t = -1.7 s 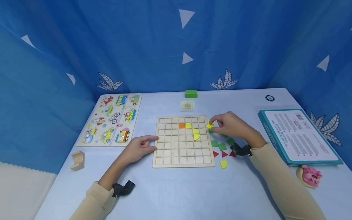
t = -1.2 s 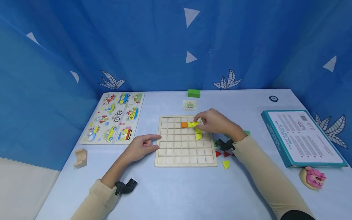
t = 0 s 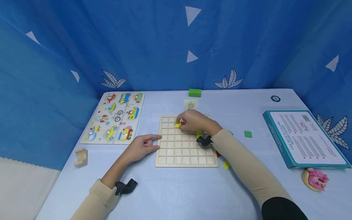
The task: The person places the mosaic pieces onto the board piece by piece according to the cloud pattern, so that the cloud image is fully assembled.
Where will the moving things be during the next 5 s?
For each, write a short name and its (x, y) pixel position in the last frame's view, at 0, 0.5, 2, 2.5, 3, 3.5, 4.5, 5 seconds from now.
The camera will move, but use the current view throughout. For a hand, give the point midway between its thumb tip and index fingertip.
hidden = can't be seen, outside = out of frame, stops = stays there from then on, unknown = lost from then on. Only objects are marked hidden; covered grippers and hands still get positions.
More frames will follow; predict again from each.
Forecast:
yellow quarter-circle tile: (213, 122) (213, 122) (213, 122) (213, 122) (213, 122) (214, 121) (196, 126) (183, 131)
right hand: (177, 127) (178, 126) (213, 120) (213, 123) (212, 124) (212, 123) (194, 129) (181, 133)

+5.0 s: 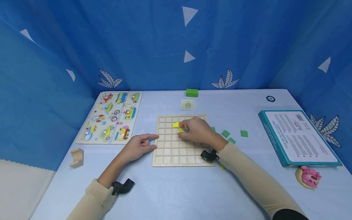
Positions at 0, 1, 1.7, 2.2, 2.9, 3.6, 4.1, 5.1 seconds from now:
yellow quarter-circle tile: (180, 130) (169, 130) stops
right hand: (179, 132) (167, 131) (169, 130) (188, 123) (220, 158) (223, 168) (224, 170) (222, 166)

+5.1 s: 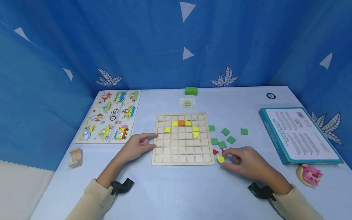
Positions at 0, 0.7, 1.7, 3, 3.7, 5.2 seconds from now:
yellow quarter-circle tile: (221, 159) (199, 153) (168, 137) stops
right hand: (222, 165) (201, 157) (169, 141) (167, 138) (168, 138) (217, 127)

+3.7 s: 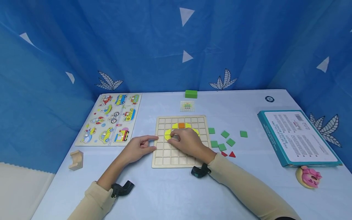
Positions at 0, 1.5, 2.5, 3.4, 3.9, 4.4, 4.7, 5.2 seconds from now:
green square tile: (211, 131) (211, 131) (211, 131) (213, 130) (206, 130) (195, 132) (187, 132) (180, 131)
right hand: (168, 140) (217, 129) (214, 132) (216, 132) (209, 133) (197, 134) (188, 134) (182, 134)

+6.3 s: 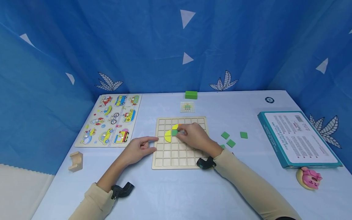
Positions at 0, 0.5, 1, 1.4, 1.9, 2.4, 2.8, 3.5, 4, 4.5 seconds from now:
green square tile: (244, 135) (244, 135) (244, 135) (244, 135) (244, 135) (244, 134) (244, 134) (242, 134) (241, 133) (233, 134)
right hand: (176, 133) (177, 131) (196, 131) (223, 133) (240, 133) (245, 136) (246, 137) (244, 136) (243, 136) (235, 137)

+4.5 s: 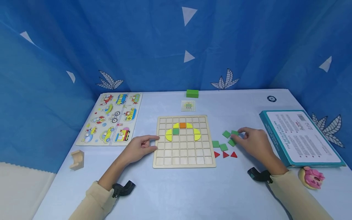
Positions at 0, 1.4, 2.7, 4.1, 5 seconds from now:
green square tile: (235, 133) (188, 132) (183, 131) stops
right hand: (236, 136) (188, 134) (182, 132) (221, 132) (228, 134)

